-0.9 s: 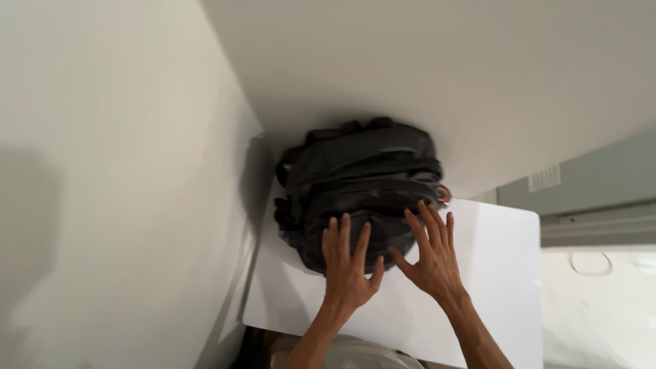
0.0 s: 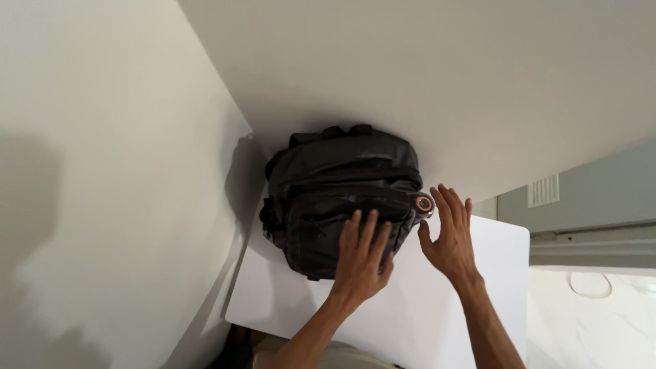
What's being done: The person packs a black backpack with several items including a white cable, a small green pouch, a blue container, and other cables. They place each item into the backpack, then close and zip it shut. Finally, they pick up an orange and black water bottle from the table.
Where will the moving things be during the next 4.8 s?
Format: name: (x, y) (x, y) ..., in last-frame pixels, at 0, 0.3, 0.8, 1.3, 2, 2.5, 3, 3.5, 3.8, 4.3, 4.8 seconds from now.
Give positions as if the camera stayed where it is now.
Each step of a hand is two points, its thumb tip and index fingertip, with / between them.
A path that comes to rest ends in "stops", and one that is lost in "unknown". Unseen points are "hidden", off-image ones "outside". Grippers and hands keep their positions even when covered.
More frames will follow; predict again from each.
orange and black water bottle: (422, 206) (422, 206) (417, 211) (421, 216) (482, 231) (471, 248) (466, 237) (469, 236) (470, 237) (469, 248) (433, 280)
left hand: (390, 256)/(387, 224) (401, 240)/(415, 217) (391, 238)/(393, 217) (385, 240)/(384, 220) (440, 258)/(424, 215) (447, 268)/(447, 232) (438, 254)/(446, 223) (442, 254)/(443, 216) (447, 257)/(441, 221) (450, 265)/(451, 234) (427, 299)/(412, 262)
right hand: (422, 222)/(433, 187) (414, 222)/(421, 186) (402, 227)/(417, 195) (404, 234)/(422, 204) (453, 248)/(488, 211) (441, 258)/(470, 237) (449, 258)/(471, 234) (450, 256)/(473, 233) (448, 257)/(474, 231) (444, 268)/(469, 240) (419, 298)/(436, 262)

